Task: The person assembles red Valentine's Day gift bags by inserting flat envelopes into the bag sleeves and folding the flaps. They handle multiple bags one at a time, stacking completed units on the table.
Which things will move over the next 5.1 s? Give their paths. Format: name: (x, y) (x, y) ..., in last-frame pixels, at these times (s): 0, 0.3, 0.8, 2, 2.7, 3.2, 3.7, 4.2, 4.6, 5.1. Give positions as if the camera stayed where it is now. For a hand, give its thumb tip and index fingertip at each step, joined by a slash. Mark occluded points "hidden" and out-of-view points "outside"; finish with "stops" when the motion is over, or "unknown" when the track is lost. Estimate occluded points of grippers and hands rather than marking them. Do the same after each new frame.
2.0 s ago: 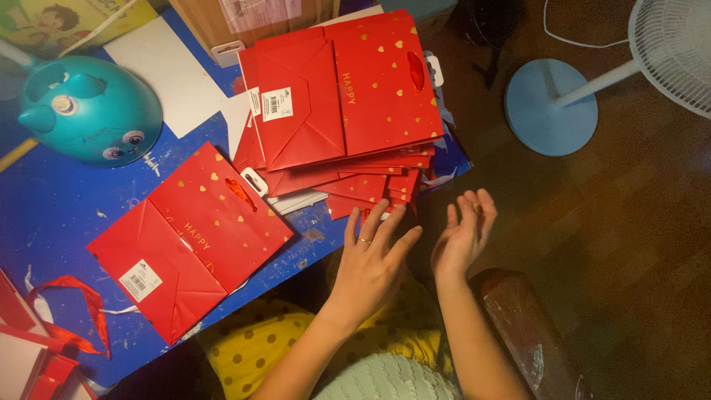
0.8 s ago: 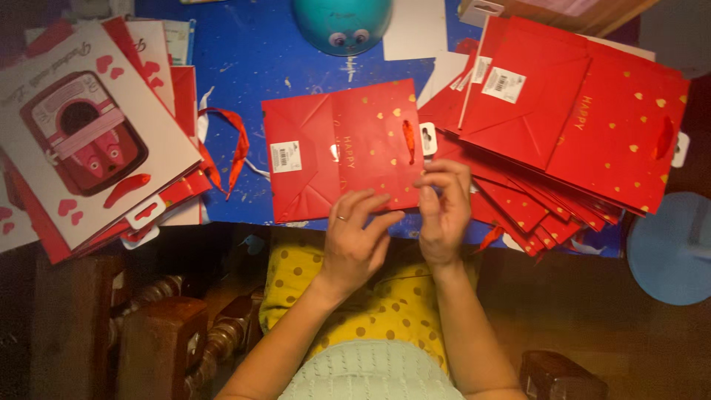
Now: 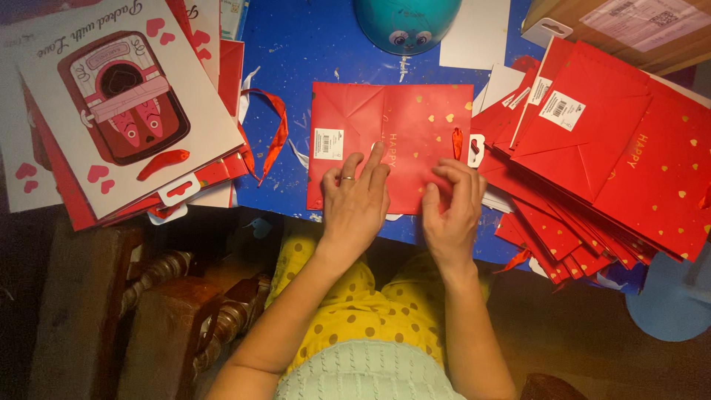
red gift bag with gold hearts: (391, 148) (390, 150) (363, 150) (646, 149) stops
white gift bag with sardine tin print: (128, 102) (128, 102) (128, 102) (128, 102) (128, 102) (128, 102) (122, 82) (345, 102) (376, 133) (377, 131)
left hand: (385, 190)/(385, 164) (383, 188)/(391, 170) (387, 194)/(390, 185) (524, 279)/(590, 272) (406, 204)/(414, 170) (263, 182)/(229, 160) (248, 185)/(225, 167) (301, 184)/(294, 173) (349, 176)/(347, 154) (358, 170)/(355, 146)
right hand: (432, 185)/(438, 171) (449, 199)/(479, 181) (418, 205)/(479, 172) (704, 296)/outside (424, 179)/(492, 163) (262, 135)/(256, 91) (242, 117)/(210, 89) (457, 137)/(506, 91) (417, 139)/(415, 127) (385, 117)/(376, 79)

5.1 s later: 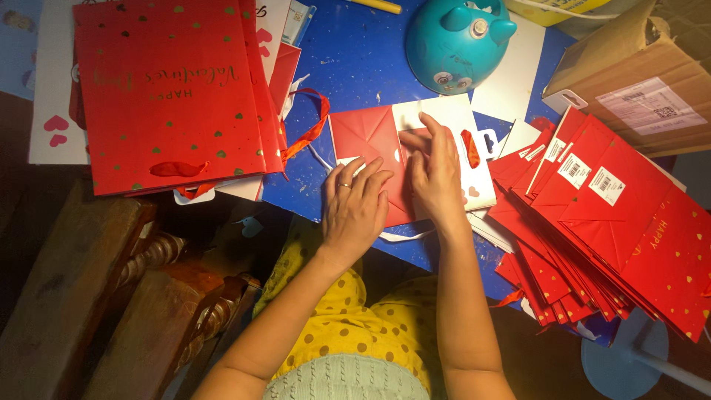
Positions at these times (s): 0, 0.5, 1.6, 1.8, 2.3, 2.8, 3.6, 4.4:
left hand: (385, 194)/(389, 171) (376, 191)/(381, 174) (387, 197)/(391, 184) (385, 198)/(391, 190) (388, 207)/(397, 206) (391, 211)/(398, 209) (397, 197)/(406, 187) (406, 208)/(419, 195)
right hand: (419, 150)/(422, 115) (411, 151)/(426, 113) (428, 153)/(454, 118) (431, 153)/(453, 114) (431, 159)/(446, 121) (434, 164)/(443, 122) (432, 161)/(446, 121) (474, 149)/(512, 109)

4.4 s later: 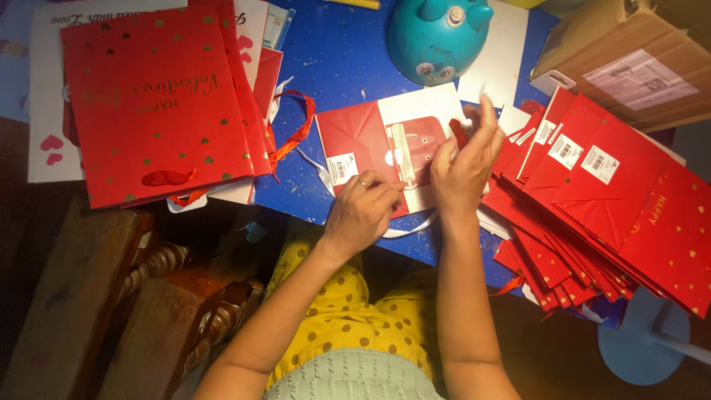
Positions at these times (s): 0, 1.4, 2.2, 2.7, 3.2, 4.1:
white gift bag with sardine tin print: (394, 153) (597, 169) stops
red gift bag with gold hearts: (156, 107) (156, 107) (156, 107) (165, 89) (195, 87) (416, 146)
left hand: (390, 203)/(403, 190) (456, 271)/(479, 278) (294, 208)/(265, 202) (253, 189)/(210, 188) (263, 196)/(220, 193) (386, 193)/(382, 171)
right hand: (455, 140)/(487, 95) outside (284, 160)/(290, 127) (230, 169)/(199, 110) (291, 112)/(299, 80) (494, 184)/(522, 154)

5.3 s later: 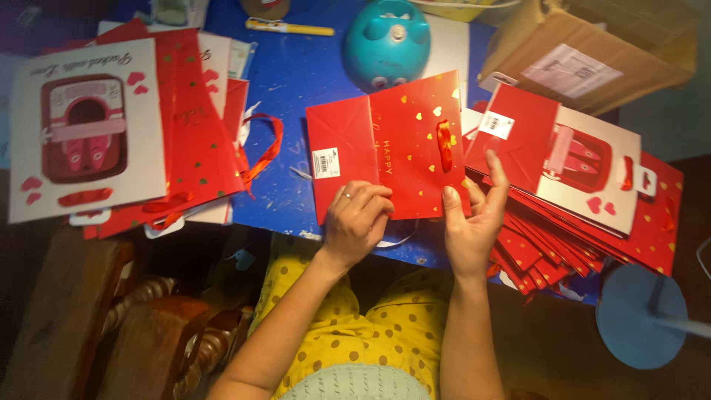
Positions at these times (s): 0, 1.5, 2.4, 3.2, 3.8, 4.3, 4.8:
red gift bag with gold hearts: (389, 151) (574, 171) stops
white gift bag with sardine tin print: (86, 129) (86, 129) (86, 129) (113, 118) (311, 83) (361, 133) (370, 147)
left hand: (387, 207)/(386, 208) (455, 245)/(469, 236) (277, 195)/(239, 187) (257, 197)/(234, 200) (272, 188)/(229, 173) (324, 186)/(323, 172) (349, 178)/(354, 161)
right hand: (447, 189)/(489, 155) (598, 246)/(643, 251) (233, 170)/(218, 128) (199, 143)/(170, 102) (374, 129)/(391, 94) (432, 151)/(461, 111) (419, 166)/(448, 127)

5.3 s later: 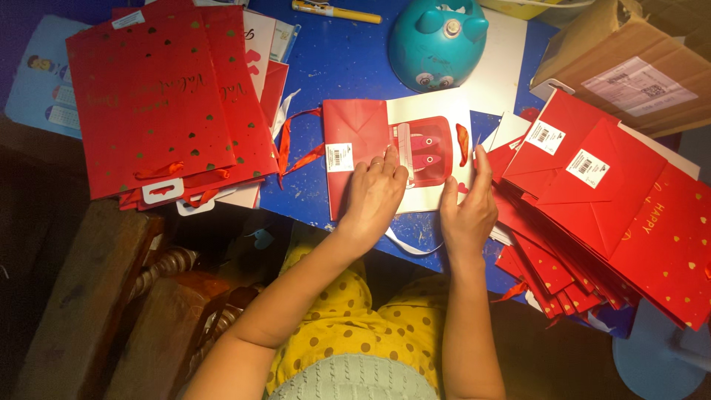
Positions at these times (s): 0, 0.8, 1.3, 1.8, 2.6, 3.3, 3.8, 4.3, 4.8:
white gift bag with sardine tin print: (398, 153) (624, 170) (609, 188) stops
red gift bag with gold hearts: (151, 104) (151, 104) (151, 104) (151, 104) (141, 89) (191, 106) (398, 142) (389, 161) (388, 161)
left hand: (391, 182)/(393, 172) (423, 245)/(429, 250) (440, 255)/(450, 262) (379, 208)/(387, 213) (228, 189)/(183, 185) (251, 196)/(222, 194) (324, 201)/(311, 192) (375, 192)/(362, 153) (398, 199)/(367, 142)
right hand: (451, 178)/(482, 148) (651, 278)/(705, 288) (647, 301)/outside (670, 261)/outside (232, 160)/(194, 104) (297, 112)/(283, 95) (490, 177)/(525, 152) (450, 185)/(466, 158) (401, 169)/(407, 138)

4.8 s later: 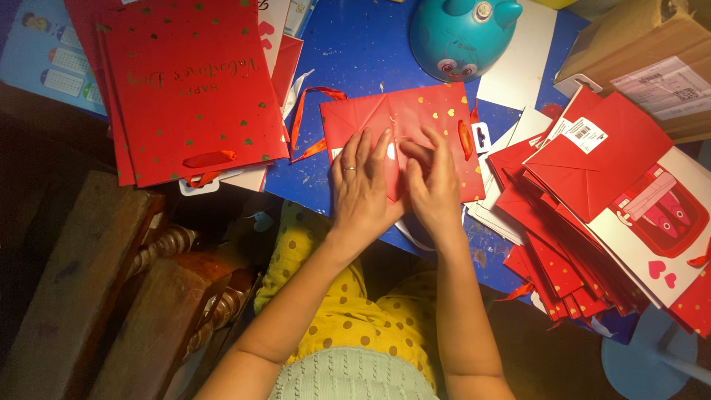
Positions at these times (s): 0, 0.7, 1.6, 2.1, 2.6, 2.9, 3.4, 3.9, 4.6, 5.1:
red gift bag with gold hearts: (402, 151) (406, 152) (405, 154) (403, 154) (401, 154) (402, 153) (400, 153) (401, 153) (400, 159) (402, 166)
left hand: (410, 191)/(383, 131) (381, 161)/(353, 111) (377, 160)/(367, 128) (389, 178)/(381, 148) (394, 183)/(382, 147) (394, 182)/(383, 147) (390, 182)/(392, 151) (386, 182)/(404, 154) (380, 184)/(374, 149) (379, 190)/(373, 159)
right hand: (415, 161)/(424, 128) (397, 153)/(402, 125) (391, 154)/(409, 126) (431, 147)/(418, 157) (420, 145)/(406, 159) (422, 144)/(413, 152) (417, 145)/(410, 152) (436, 149)/(429, 153) (436, 207)/(478, 172) (470, 199)/(498, 176)

